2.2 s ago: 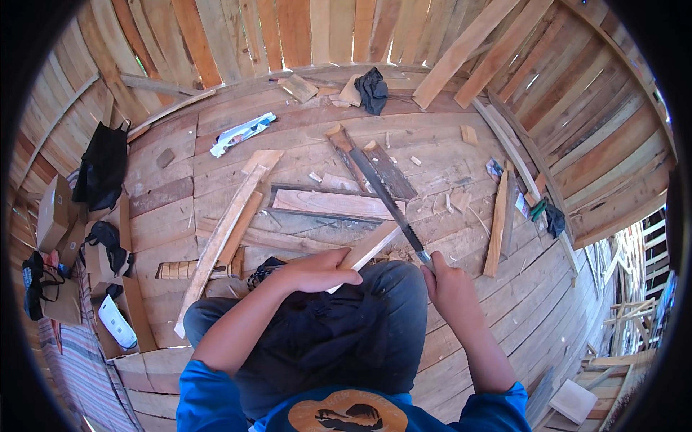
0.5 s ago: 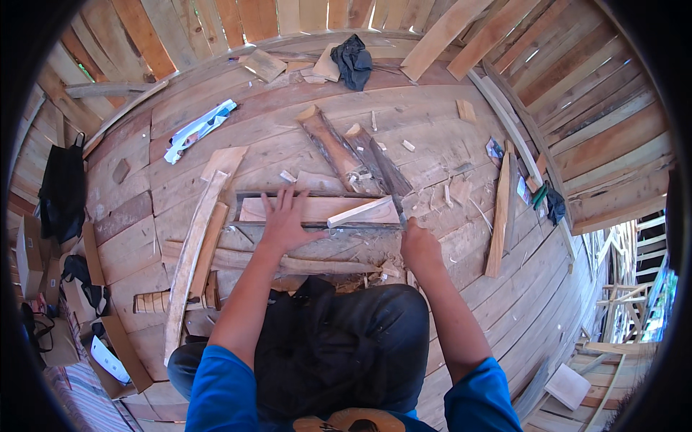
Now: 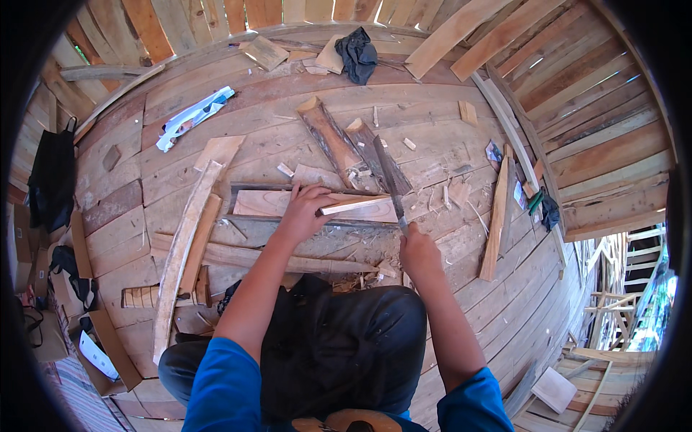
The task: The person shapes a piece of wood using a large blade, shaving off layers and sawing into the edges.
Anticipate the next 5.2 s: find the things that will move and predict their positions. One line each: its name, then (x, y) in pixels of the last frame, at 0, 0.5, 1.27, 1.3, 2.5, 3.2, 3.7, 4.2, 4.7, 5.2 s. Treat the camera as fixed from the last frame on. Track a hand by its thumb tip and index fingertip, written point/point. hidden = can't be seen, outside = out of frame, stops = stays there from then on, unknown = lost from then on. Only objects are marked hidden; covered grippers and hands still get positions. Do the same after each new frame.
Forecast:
left hand: (333, 216)/(334, 202) (334, 232)/(331, 188) (330, 229)/(327, 182) (330, 229)/(327, 183) (336, 218)/(332, 200) (337, 217)/(326, 204) (339, 218)/(342, 195) (335, 215)/(334, 201) (347, 219)/(349, 193) (348, 209)/(346, 204)

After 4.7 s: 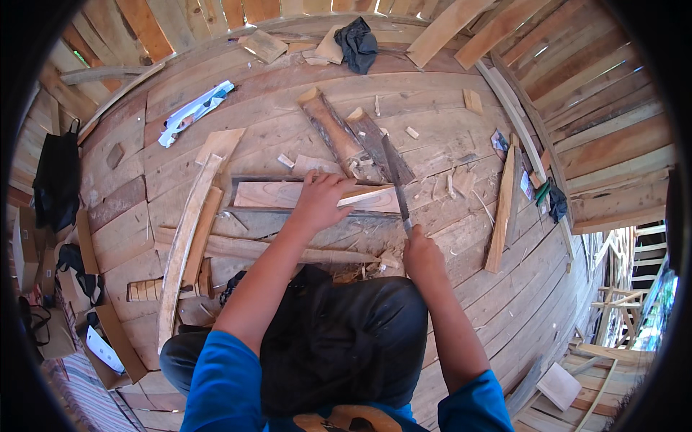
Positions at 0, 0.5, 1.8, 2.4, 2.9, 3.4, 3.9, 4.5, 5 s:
long-bladed hand saw: (398, 186) (397, 186) (391, 188) (381, 188) (396, 189) (391, 187) (379, 186) (378, 190) (379, 192)
short pale wood piece: (362, 195) (367, 192) (359, 195) (354, 216) (339, 196) (345, 193) (343, 186) (344, 186) (345, 191)
left hand: (349, 209)/(351, 184) (350, 200)/(348, 195) (344, 205)/(341, 199) (352, 222)/(344, 219) (331, 205)/(324, 186) (351, 205)/(332, 174) (352, 199)/(330, 179) stops
right hand: (409, 242)/(415, 238) (412, 240)/(417, 237) (408, 245)/(411, 239) (401, 237)/(410, 233) (421, 237)/(424, 228) (401, 238)/(405, 230) (394, 233)/(397, 221) (394, 236)/(397, 225) (399, 242)/(402, 231)

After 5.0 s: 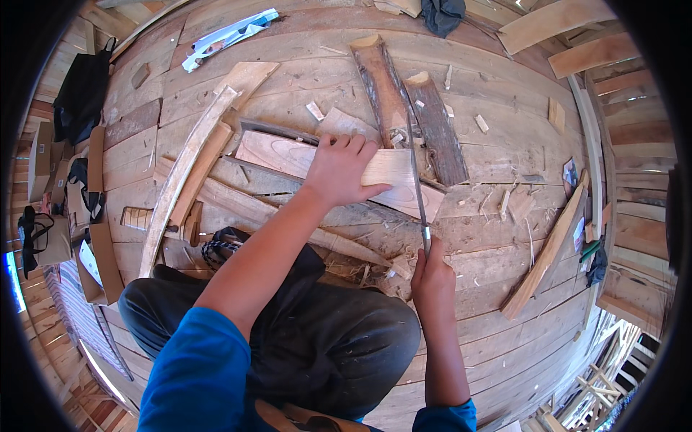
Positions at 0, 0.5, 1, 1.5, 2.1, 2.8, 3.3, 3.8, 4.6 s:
long-bladed hand saw: (417, 181) (420, 180) (418, 163) (425, 179) (421, 159) (425, 165) (427, 167) (431, 180) (434, 182)
short pale wood piece: (376, 167) (380, 164) (380, 167) (383, 157) (383, 162) (386, 166) (389, 166) (383, 150) (386, 151)
left hand: (386, 184)/(366, 149) (387, 182)/(368, 149) (389, 184)/(370, 149) (391, 173)/(368, 140) (393, 178)/(373, 145) (394, 180)/(376, 144) (395, 182)/(375, 145) (393, 168)/(370, 139) (394, 169)/(370, 139)
right hand: (419, 252)/(428, 239) (425, 250)/(433, 235) (421, 226)/(428, 214) (430, 246)/(436, 234) (425, 218)/(432, 205) (429, 228)/(434, 213) (432, 231)/(438, 214) (437, 248)/(442, 232) (442, 250)/(447, 235)

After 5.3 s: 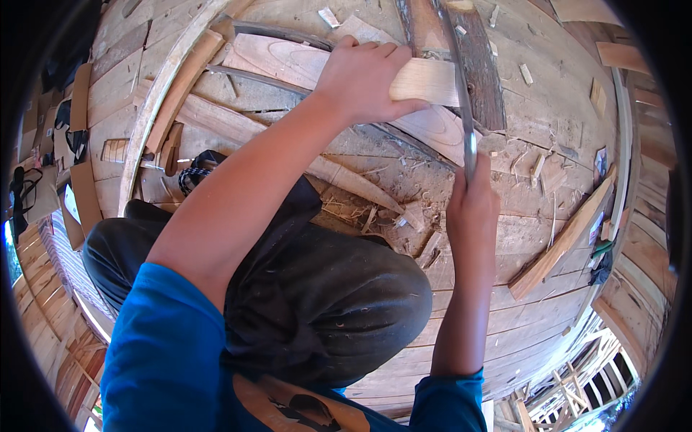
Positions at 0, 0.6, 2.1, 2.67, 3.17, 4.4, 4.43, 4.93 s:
long-bladed hand saw: (465, 99) (466, 85) (480, 141) (477, 127) (467, 91) (478, 136) (477, 121) (474, 114)
right hand: (462, 172)/(472, 155) (467, 160)/(474, 145) (474, 214)/(482, 203) (473, 199)/(480, 187) (467, 171)/(474, 159) (475, 216)/(482, 203) (473, 200)/(480, 189) (477, 197)/(484, 184)

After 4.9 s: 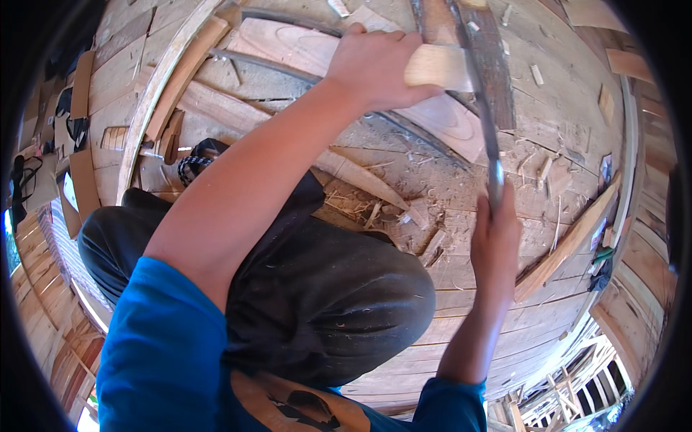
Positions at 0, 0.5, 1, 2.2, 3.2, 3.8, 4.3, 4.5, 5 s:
long-bladed hand saw: (486, 113) (481, 91) (474, 75) (487, 125) (481, 82) (492, 131) (485, 110) (479, 75) (486, 111)
short pale wood piece: (425, 67) (428, 70) (425, 65) (426, 67) (431, 67) (432, 69) (433, 81) (432, 68) (432, 69)
right hand: (485, 198)/(492, 185) (480, 167)/(486, 160) (476, 154)/(484, 141) (481, 203)/(489, 193) (482, 157)/(489, 147) (488, 203)/(495, 189) (481, 186)/(488, 174) (480, 154)/(489, 145) (481, 187)/(489, 177)

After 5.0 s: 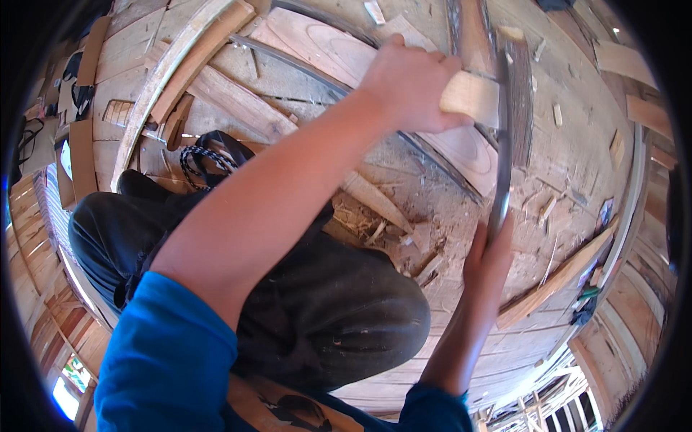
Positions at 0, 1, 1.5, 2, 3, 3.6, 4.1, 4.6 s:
long-bladed hand saw: (504, 146) (508, 153) (505, 119) (502, 153) (505, 125) (496, 174) (495, 131) (415, 223)
short pale wood piece: (458, 95) (459, 91) (458, 85) (454, 95) (456, 84) (452, 90) (442, 79) (298, 207)
left hand: (461, 121)/(443, 77) (459, 117)/(439, 74) (462, 115)/(442, 74) (460, 117)/(440, 74) (464, 114)/(443, 71) (458, 111)/(438, 67) (444, 103)/(428, 48) (271, 236)/(248, 189)
right hand: (486, 221)/(495, 211) (490, 226)/(498, 214) (492, 194)/(498, 189) (486, 220)/(495, 209) (491, 205)/(497, 200) (481, 243)/(487, 236) (479, 210)/(486, 202) (381, 339)/(396, 342)

